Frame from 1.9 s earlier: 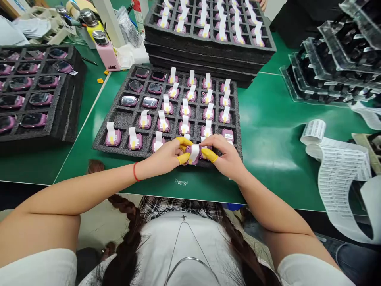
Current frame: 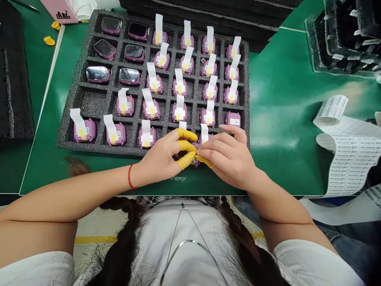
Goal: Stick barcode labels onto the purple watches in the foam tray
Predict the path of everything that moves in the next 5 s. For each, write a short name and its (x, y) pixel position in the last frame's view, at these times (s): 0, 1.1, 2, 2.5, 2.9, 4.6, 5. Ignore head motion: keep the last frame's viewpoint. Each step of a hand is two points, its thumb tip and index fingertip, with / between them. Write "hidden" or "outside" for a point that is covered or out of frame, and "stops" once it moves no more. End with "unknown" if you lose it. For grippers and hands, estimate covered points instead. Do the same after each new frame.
purple watch: (196, 153) (196, 153) (195, 156) (195, 157) (194, 156) (91, 101) (91, 101)
purple watch: (98, 74) (98, 74) (98, 74) (98, 74) (98, 74) (95, 65) (189, 147)
small barcode label: hidden (206, 145) (196, 158) (196, 157) hidden hidden hidden
left hand: (192, 153)/(195, 154) (192, 163)/(203, 141) (197, 162)/(202, 138) (197, 162)/(202, 139) (194, 167)/(203, 138) (100, 74)/(96, 70) (187, 149)/(190, 140)
right hand: (200, 154)/(197, 160) (208, 143)/(213, 146) (201, 154)/(205, 159) (201, 154)/(204, 159) (196, 152)/(202, 148) (210, 138)/(209, 145) (204, 146)/(202, 144)

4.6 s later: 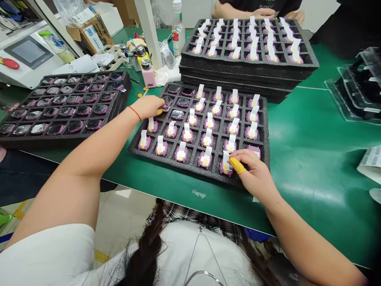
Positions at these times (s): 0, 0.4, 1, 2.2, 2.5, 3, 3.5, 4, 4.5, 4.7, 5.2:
purple watch: (162, 108) (212, 164) (216, 169) (216, 171) (215, 169) (212, 173) stops
small barcode label: hidden hidden (216, 176) (225, 166) (228, 164) (224, 167) (214, 173) stops
left hand: (162, 112)/(161, 110) (212, 165)/(214, 159) (210, 169)/(214, 170) (211, 171)/(212, 173) (211, 172)/(212, 173) (212, 181)/(216, 167) (215, 181)/(220, 160) (215, 180)/(219, 161) (215, 180)/(219, 161) (216, 180)/(219, 161) (209, 186)/(219, 159)
right hand: (231, 161)/(230, 166) (225, 165)/(224, 163) (220, 179)/(219, 182) (221, 173)/(221, 179) (232, 161)/(237, 168) (226, 163)/(231, 169) (215, 168)/(219, 175) (215, 169)/(218, 175) (214, 170)/(218, 176) (216, 170)/(218, 176) (212, 167)/(218, 167)

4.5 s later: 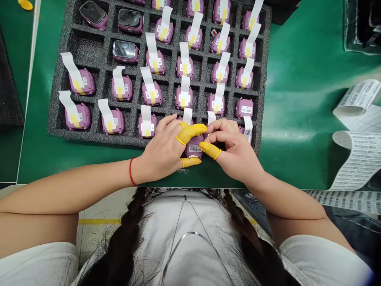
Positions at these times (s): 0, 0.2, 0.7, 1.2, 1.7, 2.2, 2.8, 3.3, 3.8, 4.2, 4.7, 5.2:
purple watch: (195, 146) (195, 146) (194, 145) (193, 144) (142, 98) (79, 46) (83, 47) stops
purple watch: (126, 52) (126, 52) (126, 52) (126, 52) (126, 52) (126, 52) (140, 50) (198, 144) stops
left hand: (199, 155)/(202, 131) (199, 155)/(203, 131) (192, 164)/(203, 127) (194, 155)/(198, 131) (165, 99)/(167, 85) (75, 28)/outside (139, 61)/(143, 51) (196, 148)/(203, 138) (196, 147)/(201, 145) (197, 147)/(198, 148) stops
right hand: (197, 144)/(202, 150) (199, 144)/(202, 150) (193, 139)/(201, 137) (205, 133)/(203, 138) (224, 125)/(222, 127) (218, 125)/(217, 129) (218, 128)/(216, 131) (205, 140)/(207, 140) (207, 152)/(205, 156) (202, 156)/(203, 153) (206, 145)/(201, 147) (206, 146)/(202, 147)

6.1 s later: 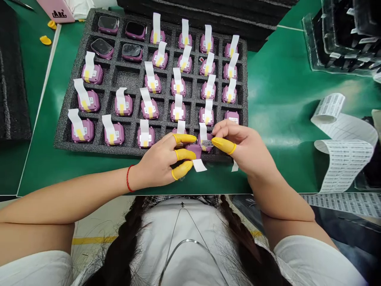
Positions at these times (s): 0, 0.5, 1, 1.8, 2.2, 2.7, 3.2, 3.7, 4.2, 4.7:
purple watch: (193, 152) (192, 156) (193, 156) (192, 157) (193, 157) (192, 157) (195, 157) (123, 79) (128, 78) (128, 78)
purple watch: (132, 52) (132, 52) (132, 52) (132, 52) (132, 52) (132, 52) (132, 52) (132, 52) (133, 46) (191, 150)
small barcode label: (207, 143) (200, 152) (193, 158) (193, 158) (193, 158) hidden hidden hidden hidden hidden
left hand: (189, 161)/(194, 159) (194, 167)/(195, 143) (198, 173)/(198, 146) (198, 173)/(197, 147) (197, 173)/(198, 146) (190, 168)/(197, 144) (197, 167)/(202, 147) (122, 65)/(125, 69) (132, 60)/(135, 52) (191, 155)/(194, 145)
right hand: (210, 141)/(217, 145) (202, 150)/(207, 153) (198, 154)/(200, 158) (197, 154)/(200, 158) (199, 152)/(202, 155) (188, 154)/(199, 155) (194, 151)/(204, 156) (210, 139)/(210, 148) (208, 139)/(207, 148) (201, 146)/(200, 143)

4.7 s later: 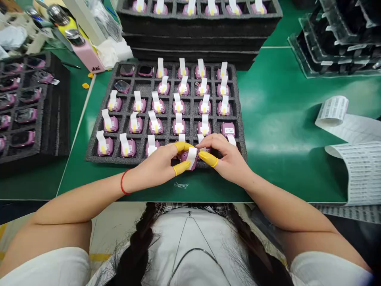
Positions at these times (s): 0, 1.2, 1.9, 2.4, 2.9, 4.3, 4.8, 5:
small barcode label: hidden (192, 166) hidden hidden (203, 153) (191, 164) stops
left hand: (190, 163)/(193, 154) (188, 162)/(190, 158) (190, 161)/(190, 161) (189, 161)/(189, 162) (187, 162)/(190, 166) (191, 170)/(192, 151) stops
right hand: (198, 155)/(197, 151) (194, 164)/(197, 171) (194, 161)/(190, 161) (195, 160)/(192, 162) (206, 153)/(211, 155) (194, 160)/(198, 165) (195, 158)/(198, 163) (189, 161)/(195, 154)

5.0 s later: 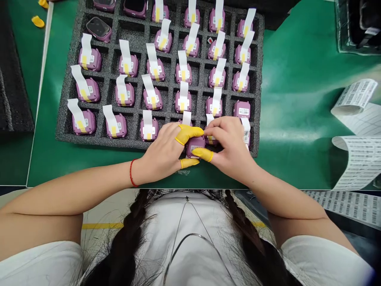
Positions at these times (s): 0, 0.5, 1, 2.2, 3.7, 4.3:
purple watch: (196, 147) (195, 146) (121, 22) (130, 37) stops
purple watch: (136, 8) (136, 8) hidden (202, 149) stops
left hand: (197, 158)/(201, 134) (197, 156)/(199, 135) (121, 8)/(124, 6) (206, 163)/(208, 142) (197, 149)/(200, 150) (198, 149)/(200, 149)
right hand: (195, 147)/(202, 138) (203, 135)/(204, 141) (220, 127)/(217, 132) (207, 144)/(204, 136) (206, 148)/(201, 151) (217, 147)/(218, 151)

